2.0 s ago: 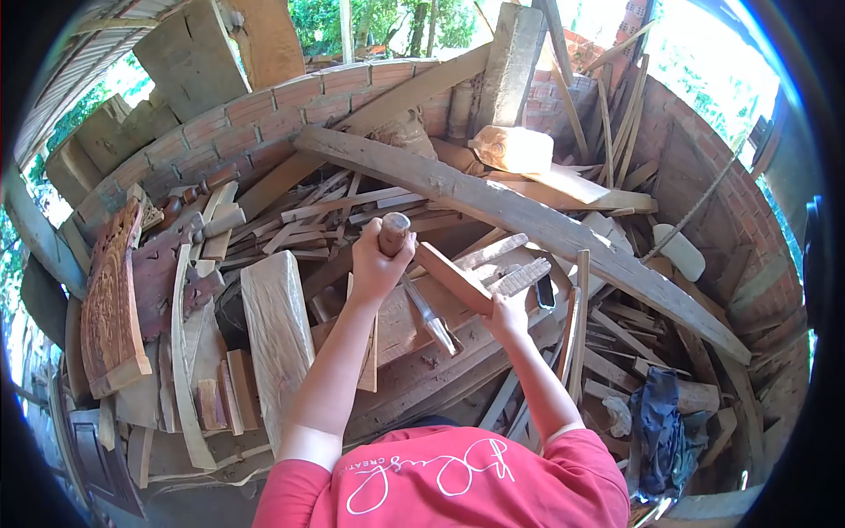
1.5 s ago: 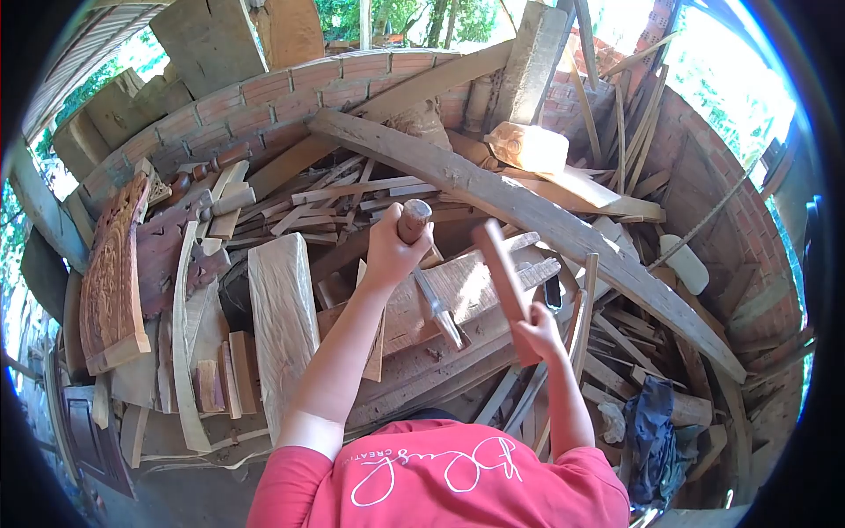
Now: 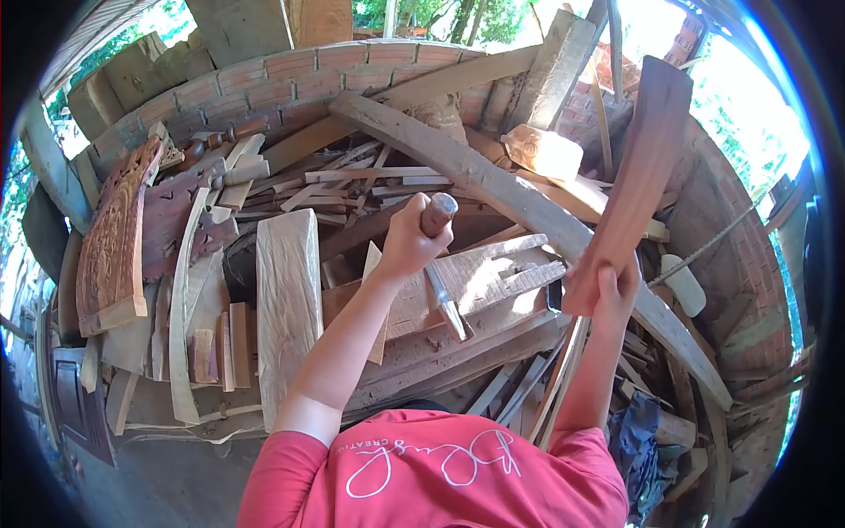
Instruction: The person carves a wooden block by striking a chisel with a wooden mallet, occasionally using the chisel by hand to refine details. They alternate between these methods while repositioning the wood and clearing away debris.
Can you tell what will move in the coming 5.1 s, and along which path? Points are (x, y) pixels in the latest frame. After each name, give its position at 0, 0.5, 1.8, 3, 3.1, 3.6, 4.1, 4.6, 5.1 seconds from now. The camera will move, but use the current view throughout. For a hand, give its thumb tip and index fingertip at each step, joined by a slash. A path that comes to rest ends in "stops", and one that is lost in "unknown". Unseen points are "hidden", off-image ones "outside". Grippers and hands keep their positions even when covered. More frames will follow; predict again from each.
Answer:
reddish wooden bar mallet: (632, 191) (560, 212) (506, 252) (465, 270) stops
right hand: (590, 271)/(584, 253) (567, 284)/(574, 252) (512, 280)/(530, 260) (550, 469)/(475, 463) (559, 480)/(460, 482) (622, 453)/(454, 527) (435, 295)/(451, 230) (422, 189)/(417, 202) (443, 172)/(433, 188)

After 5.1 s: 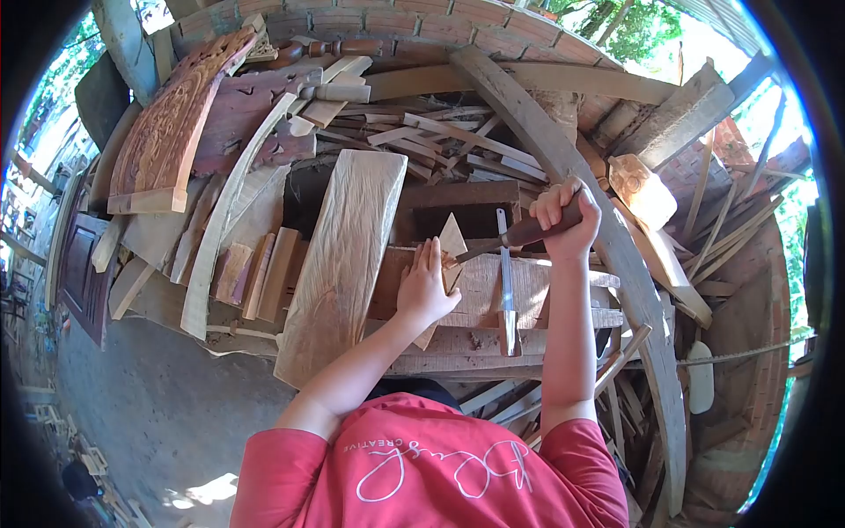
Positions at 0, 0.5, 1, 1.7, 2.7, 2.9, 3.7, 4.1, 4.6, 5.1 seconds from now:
wooden-handled chisel: (519, 235) (519, 235) (525, 243) (519, 225) (508, 265) (511, 275) (503, 273) (506, 268) (522, 244) (524, 246)
right hand: (586, 194)/(566, 204) (589, 195)/(568, 202) (600, 198)/(584, 201) (593, 182)/(568, 169) (586, 247)/(554, 242) (587, 271)/(557, 266) (572, 259)/(542, 253) (581, 249)/(553, 246) (588, 207)/(574, 187) (572, 199)/(593, 208)

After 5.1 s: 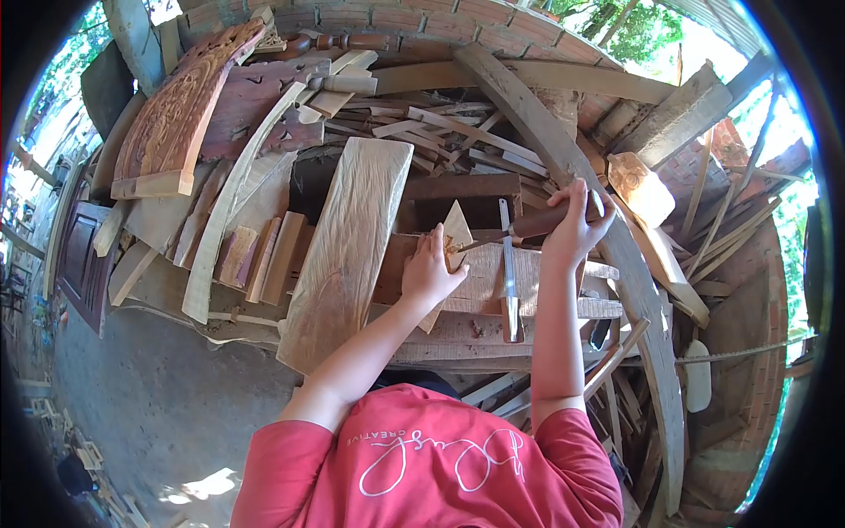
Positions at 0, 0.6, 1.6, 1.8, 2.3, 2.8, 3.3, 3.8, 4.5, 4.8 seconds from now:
wooden-handled chisel: (528, 227) (525, 224) (502, 199) (502, 202) (510, 200) (514, 211) (517, 218) (522, 232) (520, 228) (530, 223)
reddish wooden bar mallet: (581, 273) (581, 273) (581, 273) (573, 288) (585, 277) (615, 238) (707, 242) (593, 248) (578, 260) (758, 275)
left hand: (464, 268)/(436, 225) (465, 268)/(436, 225) (539, 198)/(521, 194) (532, 202)/(521, 198) (538, 200)/(526, 191) (544, 208)/(534, 197) (546, 219)/(529, 208) (552, 234)/(542, 219) (556, 225)/(546, 209) (557, 230)/(548, 212)
right hand: (574, 181)/(594, 191) (552, 177)/(569, 179) (574, 227)/(601, 212) (554, 295)/(592, 292) (560, 320)/(570, 309) (623, 349)/(671, 294) (652, 352)/(685, 308) (611, 345)/(642, 293) (615, 346)/(632, 303) (694, 351)/(702, 314)

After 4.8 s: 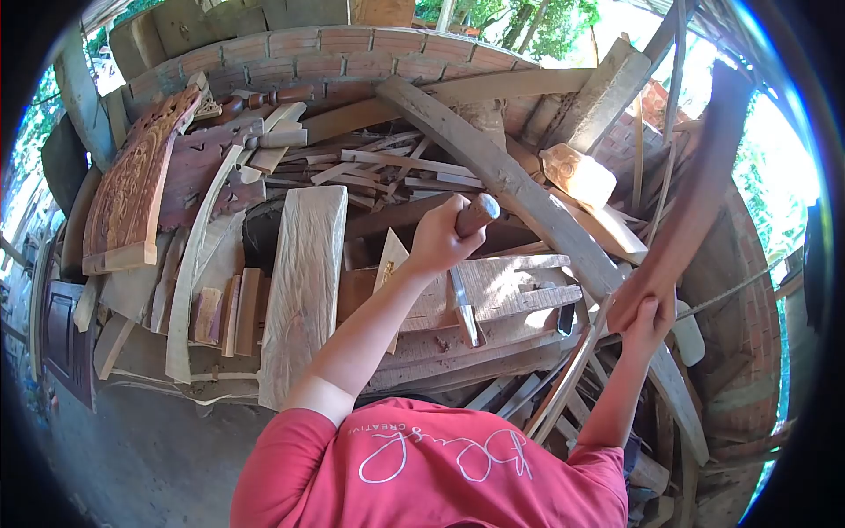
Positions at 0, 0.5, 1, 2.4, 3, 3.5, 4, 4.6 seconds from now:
wooden-handled chisel: (454, 232) (447, 225) (435, 221) (443, 227) (443, 234) (433, 226) (440, 228) (441, 229)
reddish wooden bar mallet: (687, 211) (572, 217) (522, 221) (674, 215) (515, 245) (591, 220) (639, 207) (527, 238)
left hand: (480, 233)/(468, 218) (471, 225)/(457, 215) (460, 218)/(445, 208) (464, 228)/(455, 213) (467, 234)/(458, 218) (455, 225)/(444, 211) (463, 230)/(454, 211) (463, 228)/(453, 210)
right hand: (641, 302)/(641, 267) (581, 297)/(588, 266) (576, 287)/(577, 250) (630, 291)/(612, 284) (556, 319)/(565, 283) (594, 293)/(586, 277) (600, 307)/(595, 277) (571, 311)/(581, 276)

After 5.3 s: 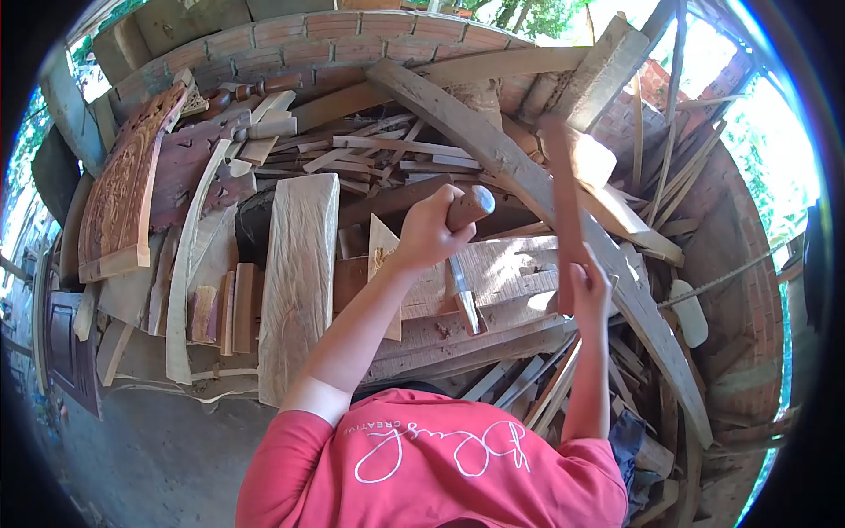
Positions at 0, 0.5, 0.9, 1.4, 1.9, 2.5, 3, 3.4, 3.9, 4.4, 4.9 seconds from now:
wooden-handled chisel: (449, 223) (428, 206) (431, 209) (435, 210) (434, 224) (456, 216) (451, 217) (445, 215) (424, 209) (407, 214) (415, 210)
reddish wooden bar mallet: (568, 218) (522, 258) stops
left hand: (471, 226)/(462, 203) (452, 202)/(438, 191) (453, 202)/(439, 194) (458, 218)/(443, 195) (415, 274)/(363, 234) (406, 270)/(363, 233) (405, 271)/(363, 234) unknown
right hand: (572, 267)/(582, 249) (525, 290)/(540, 280) (516, 276)/(544, 244) (419, 234)/(497, 153) (427, 204)/(430, 194) (480, 177)/(478, 190) (467, 177)/(469, 189) (456, 176)/(459, 189) (419, 172)/(422, 186) (386, 196)/(395, 201) (396, 189)/(404, 194)

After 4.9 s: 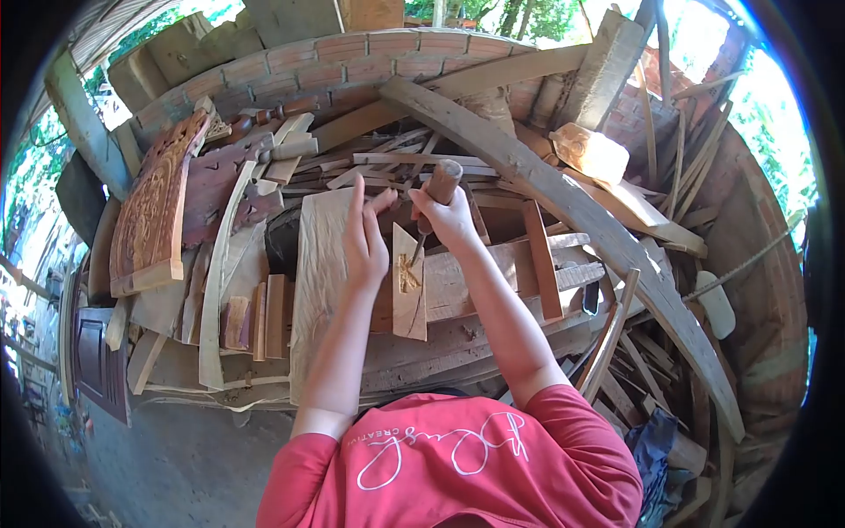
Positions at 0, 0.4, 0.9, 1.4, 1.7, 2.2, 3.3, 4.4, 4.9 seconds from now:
wooden-handled chisel: (430, 213) (431, 197) (408, 206) (432, 207) (443, 209) (443, 221) (442, 228) (445, 232) (443, 238)
reddish wooden bar mallet: (543, 259) (543, 259) (539, 250) (535, 279) (541, 307) (611, 229) (626, 224) (591, 220) (671, 221)
left hand: (372, 210)/(366, 181) (470, 180)/(426, 130) (433, 188)/(391, 153) (464, 188)/(431, 153) (467, 188)/(447, 188) (469, 206)/(452, 197) (467, 220)/(451, 206) (470, 225)/(455, 207) (468, 230)/(454, 213)
right hand: (412, 195)/(420, 199) (403, 220)/(417, 190) (530, 278)/(565, 264) (530, 317)/(552, 295) (529, 341)/(548, 330) (590, 306)/(592, 270) (562, 310)/(569, 281) (567, 294)/(576, 269) (609, 296)/(609, 276)

